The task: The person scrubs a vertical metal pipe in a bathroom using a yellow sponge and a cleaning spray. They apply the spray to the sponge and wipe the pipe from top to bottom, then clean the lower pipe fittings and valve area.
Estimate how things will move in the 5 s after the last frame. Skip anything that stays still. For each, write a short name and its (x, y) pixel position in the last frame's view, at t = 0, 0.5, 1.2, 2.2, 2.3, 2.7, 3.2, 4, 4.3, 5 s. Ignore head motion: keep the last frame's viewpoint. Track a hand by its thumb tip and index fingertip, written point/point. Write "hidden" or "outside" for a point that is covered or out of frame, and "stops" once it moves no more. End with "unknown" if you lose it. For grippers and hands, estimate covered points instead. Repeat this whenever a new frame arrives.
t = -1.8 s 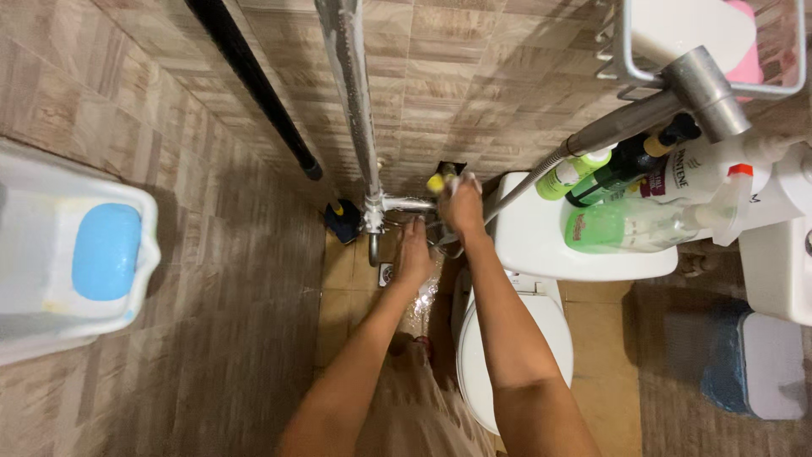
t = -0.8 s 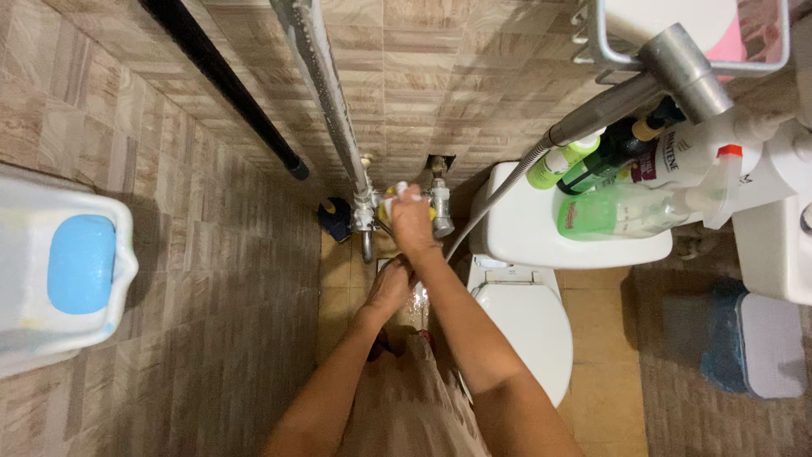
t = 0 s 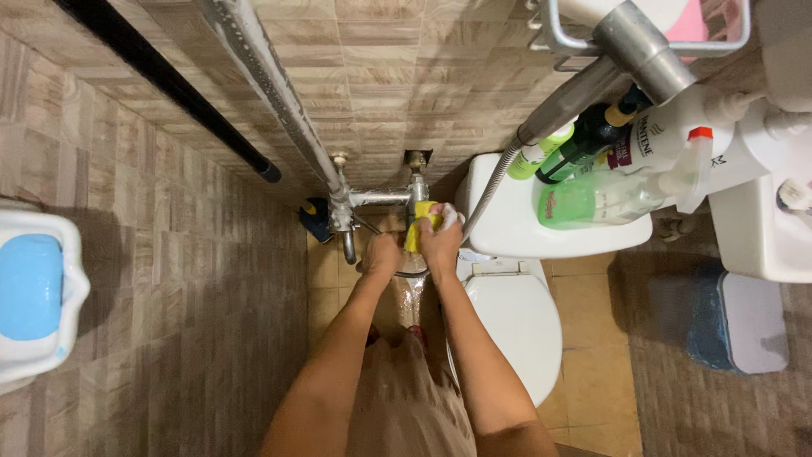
yellow and green sponge: (421, 221) (397, 185) (439, 187) (431, 205) (435, 206) (437, 199) (439, 204) (395, 237) (409, 220) (383, 180)
flexible metal hose: (409, 274) (388, 236) (412, 261) (409, 249) (407, 252) (404, 250) (401, 250) (382, 266) (388, 255) (386, 255)
left hand: (398, 248)/(397, 244) (396, 252)/(396, 253) (403, 263)/(404, 257) (402, 255)/(402, 247) (401, 255)/(404, 246) (399, 250)/(401, 246) (399, 251)/(400, 245) (380, 264)/(373, 262) (390, 257)/(387, 254) (383, 258)/(384, 251)
right hand: (426, 218)/(436, 211) (394, 188)/(395, 186) (436, 193)/(436, 198) (437, 201)/(439, 201) (435, 207)/(438, 206) (433, 201)/(442, 200) (439, 209)/(437, 209) (402, 229)/(391, 223) (427, 206)/(414, 204) (382, 192)/(384, 186)

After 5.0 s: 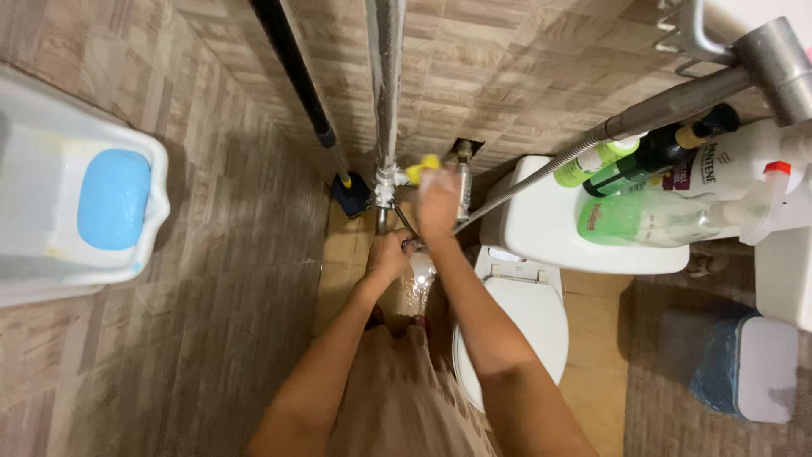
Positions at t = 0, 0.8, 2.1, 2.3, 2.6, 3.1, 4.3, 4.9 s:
yellow and green sponge: (424, 169) (418, 162) hidden hidden hidden (414, 175) (408, 164) (414, 175)
flexible metal hose: (414, 244) (413, 239) (418, 232) (420, 229) (422, 236) (418, 237) (404, 230) (418, 238)
left hand: (411, 246)/(412, 240) (408, 242)/(407, 234) (409, 230)/(407, 226) (410, 236)/(409, 229) (413, 239)/(412, 233) (415, 238)/(413, 233) (403, 232)/(402, 229) (407, 235)/(405, 229)
right hand: (422, 181)/(424, 175) (415, 185)/(424, 168) (425, 169)/(430, 175) (417, 165)/(421, 166) (404, 158)/(413, 164) (418, 189)/(414, 180) (413, 182)/(415, 163) (425, 196)/(430, 177)

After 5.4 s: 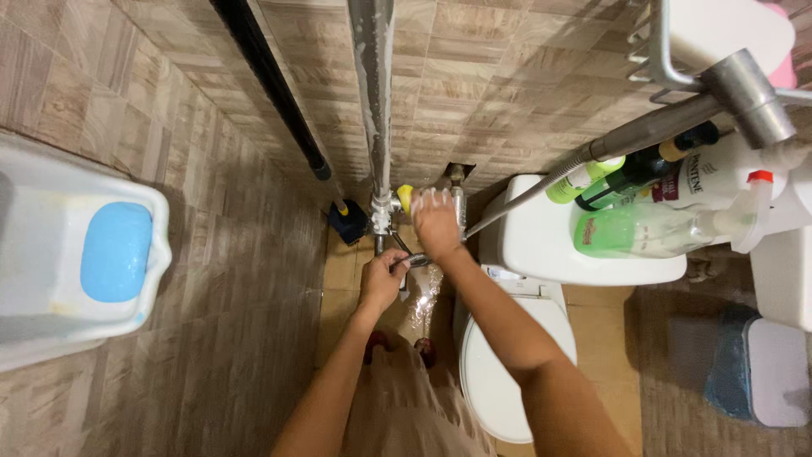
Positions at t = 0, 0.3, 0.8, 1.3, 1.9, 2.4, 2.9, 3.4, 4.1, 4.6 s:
yellow and green sponge: (407, 197) (417, 202) (404, 195) (397, 203) (451, 229) (398, 274) (413, 281) (409, 270) (409, 271) (405, 287)
flexible metal hose: (414, 259) (419, 265) (411, 262) (412, 268) (411, 246) (390, 277) (398, 293) (402, 281) (406, 295) (390, 289)
left hand: (407, 264)/(406, 257) (404, 266)/(404, 259) (404, 268)/(403, 262) (409, 272)/(408, 267) (401, 253)/(402, 249) (392, 281)/(394, 265) (398, 296)/(397, 300) (398, 294)/(400, 281) (400, 300)/(397, 291) (393, 292)/(388, 286)
right hand: (418, 211)/(419, 196) (434, 210)/(433, 201) (415, 209)/(415, 200) (413, 215)/(412, 199) (444, 249)/(453, 235) (399, 250)/(391, 251) (425, 257)/(409, 263) (411, 254)/(402, 254) (407, 244)/(397, 248) (411, 266)/(395, 272)

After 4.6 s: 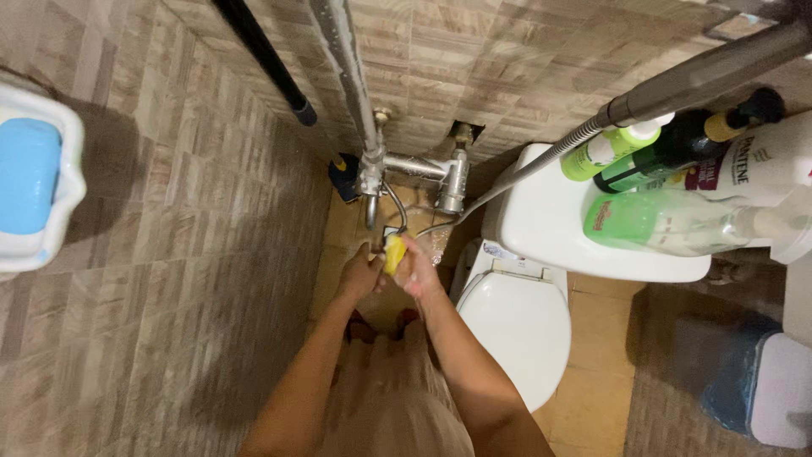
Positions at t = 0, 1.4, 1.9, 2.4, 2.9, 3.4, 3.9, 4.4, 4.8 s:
yellow and green sponge: (395, 254) (401, 174) (407, 174) (392, 182) (379, 189) (367, 204) (390, 200) (390, 212) (389, 169)
left hand: (381, 257)/(377, 251) (385, 274)/(382, 270) (382, 274)/(379, 270) (372, 267)/(376, 271) (384, 269)/(383, 276) (381, 265)/(382, 273) (381, 268)/(380, 273) stops
right hand: (403, 233)/(386, 237) (384, 191)/(414, 166) (389, 189)/(407, 173) (379, 190)/(389, 192) (388, 181)/(389, 175) (371, 191)/(378, 187) (373, 204)/(386, 197) (370, 223)/(381, 217) (365, 176)/(409, 153)

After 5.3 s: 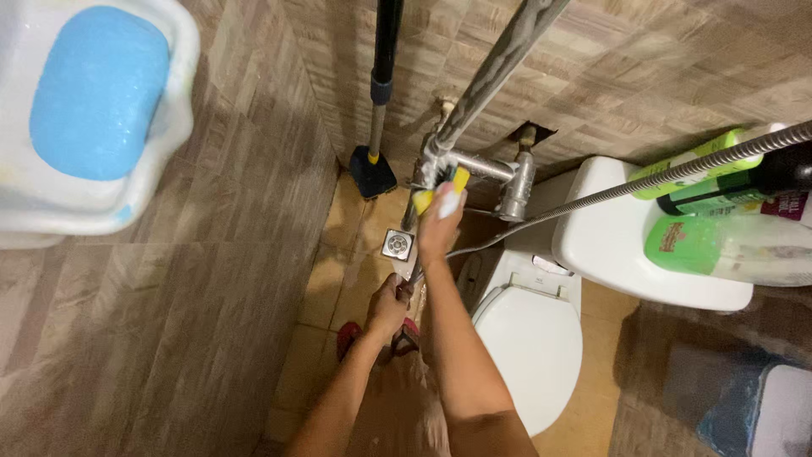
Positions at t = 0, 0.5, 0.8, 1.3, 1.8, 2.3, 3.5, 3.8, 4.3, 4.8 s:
yellow and green sponge: (439, 189) (428, 184) (437, 172) (438, 186) (437, 194) (441, 220) (536, 241) (510, 224) (380, 192) (425, 136)
flexible metal hose: (415, 275) (413, 277) (418, 277) (421, 282) (420, 269) (439, 279) (514, 242) (489, 230) (524, 205) (524, 205)
left hand: (408, 286)/(405, 288) (409, 287)/(407, 290) (412, 284)/(411, 288) (414, 288)/(412, 291) (414, 278)/(416, 275) (425, 273)/(425, 257) (524, 200)/(517, 186) (499, 205)/(500, 193) (393, 188)/(378, 173) (423, 151)/(421, 135)
right hand: (444, 182)/(443, 184) (438, 180)/(444, 175) (443, 181)/(451, 177) (442, 189)/(448, 188) (447, 183)/(449, 183) (448, 205)/(448, 205) (551, 221)/(551, 218) (521, 214)/(530, 211) (451, 184)/(454, 167) (459, 156)/(458, 137)

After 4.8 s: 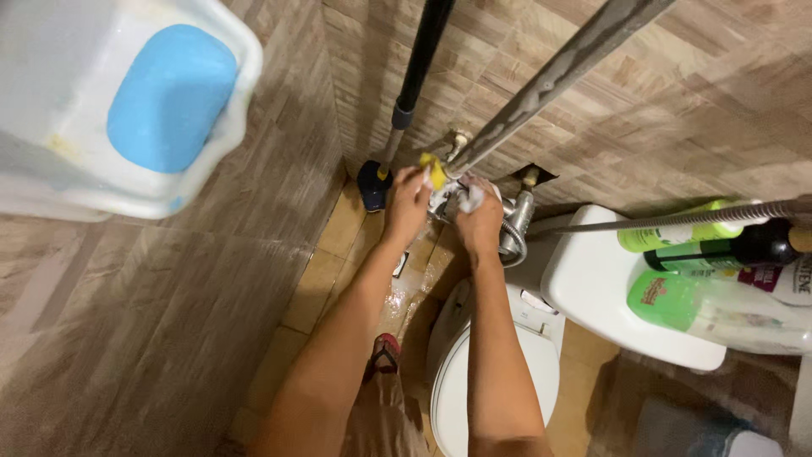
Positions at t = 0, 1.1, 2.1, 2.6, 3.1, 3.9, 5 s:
yellow and green sponge: (433, 170) (429, 178) (433, 175) (413, 193) (416, 192) (413, 208) (421, 170)
left hand: (429, 184)/(429, 168) (432, 184)/(433, 175) (435, 192)/(431, 190) (408, 211)/(413, 201) (416, 211)/(419, 187) (405, 204)/(409, 194) (418, 191)/(425, 183)

